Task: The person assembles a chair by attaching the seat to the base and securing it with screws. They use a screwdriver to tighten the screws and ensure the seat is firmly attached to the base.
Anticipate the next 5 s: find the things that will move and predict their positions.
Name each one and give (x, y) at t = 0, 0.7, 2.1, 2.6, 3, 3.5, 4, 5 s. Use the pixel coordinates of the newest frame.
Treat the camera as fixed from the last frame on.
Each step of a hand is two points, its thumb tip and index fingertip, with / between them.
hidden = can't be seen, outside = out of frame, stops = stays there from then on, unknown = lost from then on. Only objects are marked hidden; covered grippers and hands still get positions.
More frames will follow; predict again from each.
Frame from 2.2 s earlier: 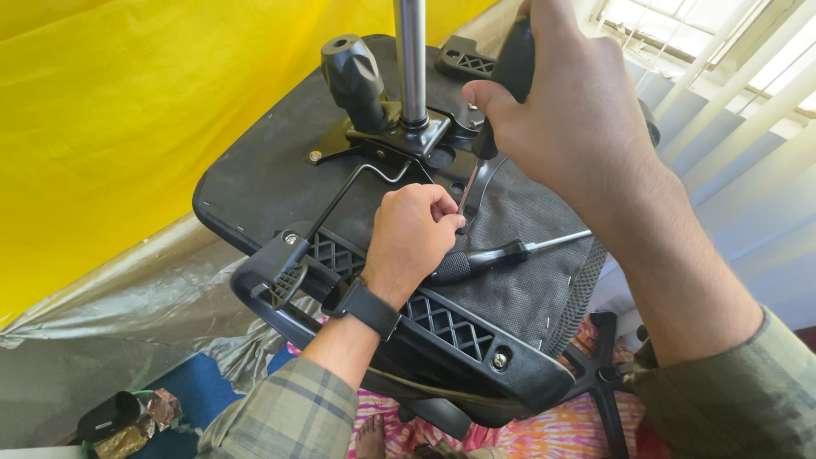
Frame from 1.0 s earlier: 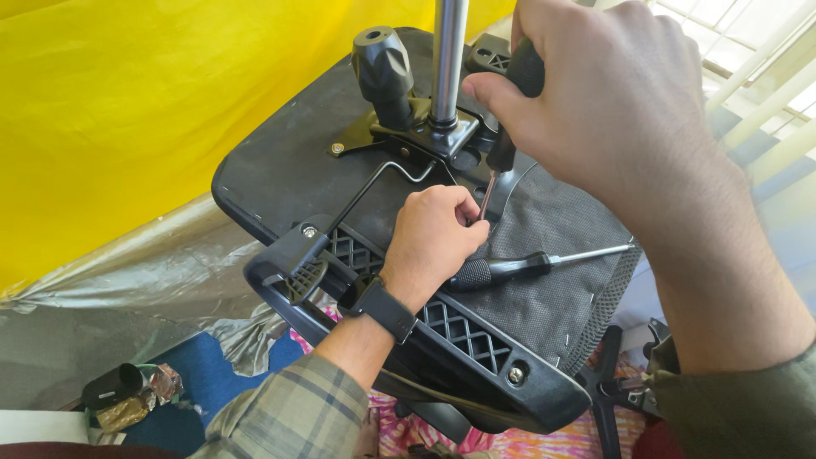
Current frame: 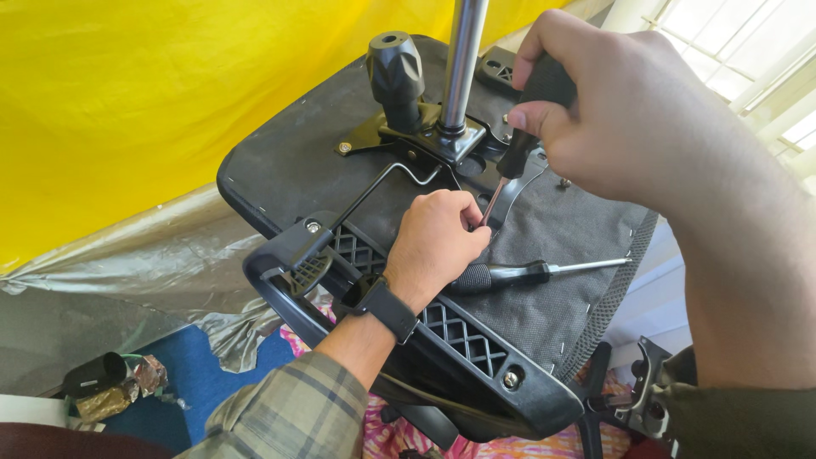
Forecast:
black-handled flathead screwdriver: (515, 156) (503, 157) (499, 165) (496, 152) (502, 154) (623, 188) (641, 209) (576, 273)
left hand: (486, 230)/(476, 226) (486, 228)/(476, 223) (468, 231)/(474, 205) (469, 231)/(473, 205) (469, 232)/(473, 206) (470, 229)/(476, 215) (490, 227)/(482, 219) (479, 214)/(479, 210)
right hand: (516, 115)/(529, 78) (504, 111)/(527, 78) (492, 150)/(509, 86) (493, 139)/(508, 71) (494, 136)/(524, 71) (655, 170)/(715, 139) (702, 247)/(688, 246) (581, 305)/(603, 295)

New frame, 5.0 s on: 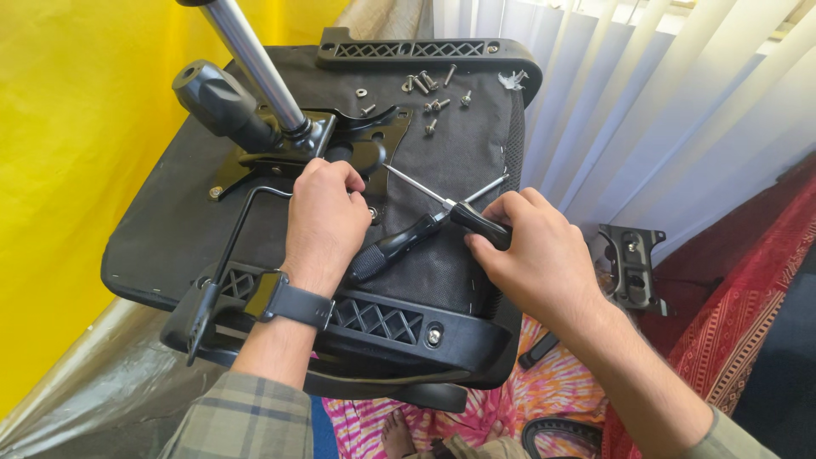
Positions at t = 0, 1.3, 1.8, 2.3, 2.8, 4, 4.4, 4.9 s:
black-handled flathead screwdriver: (462, 213) (473, 189) (465, 201) (486, 138) (483, 174) (465, 213) (470, 220) (607, 61)
screwdriver with ribbed black handle: (426, 227) (441, 173) (442, 199) (468, 148) (473, 185) (458, 212) (458, 215) (579, 64)
black office chair seat with armrests: (331, 198) (331, 198) (331, 198) (326, 190) (326, 196) (336, 189) (345, 185) (349, 178)
left hand: (357, 194)/(358, 190) (433, 201)/(433, 191) (434, 195)/(433, 210) (402, 253)/(329, 227) (395, 270)/(327, 214) (314, 278)/(327, 210) (310, 272)/(327, 207) (319, 262)/(319, 217)
right hand: (474, 241)/(494, 223) (454, 222)/(483, 218) (441, 255)/(456, 238) (484, 195)/(502, 171) (495, 227)/(488, 172) (476, 271)/(495, 218) (483, 278)/(490, 216) (560, 121)/(572, 99)

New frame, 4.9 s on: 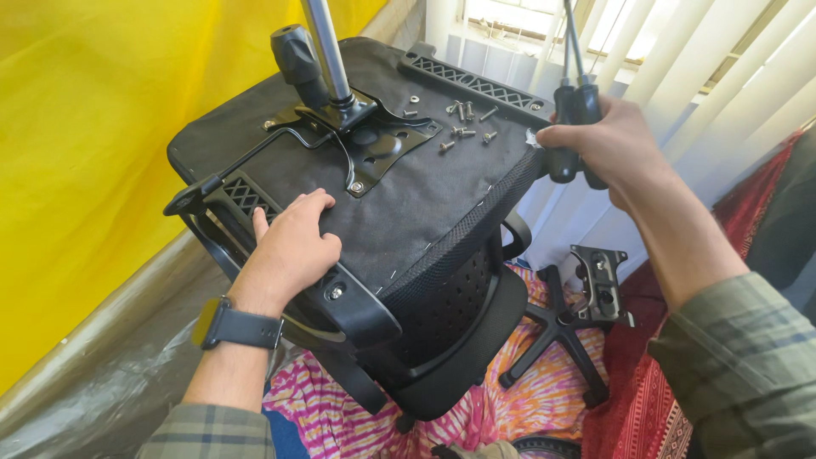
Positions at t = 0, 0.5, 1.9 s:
black-handled flathead screwdriver: (587, 92) (571, 91) (594, 191)
screwdriver with ribbed black handle: (565, 93) (554, 103) (572, 203)
black office chair seat with armrests: (361, 176) (365, 173) (397, 192)
left hand: (327, 242)/(331, 205) (329, 242)/(304, 221) (473, 235)/(457, 202)
right hand: (546, 138)/(558, 122) (562, 135)/(569, 125) (596, 243)/(587, 220)

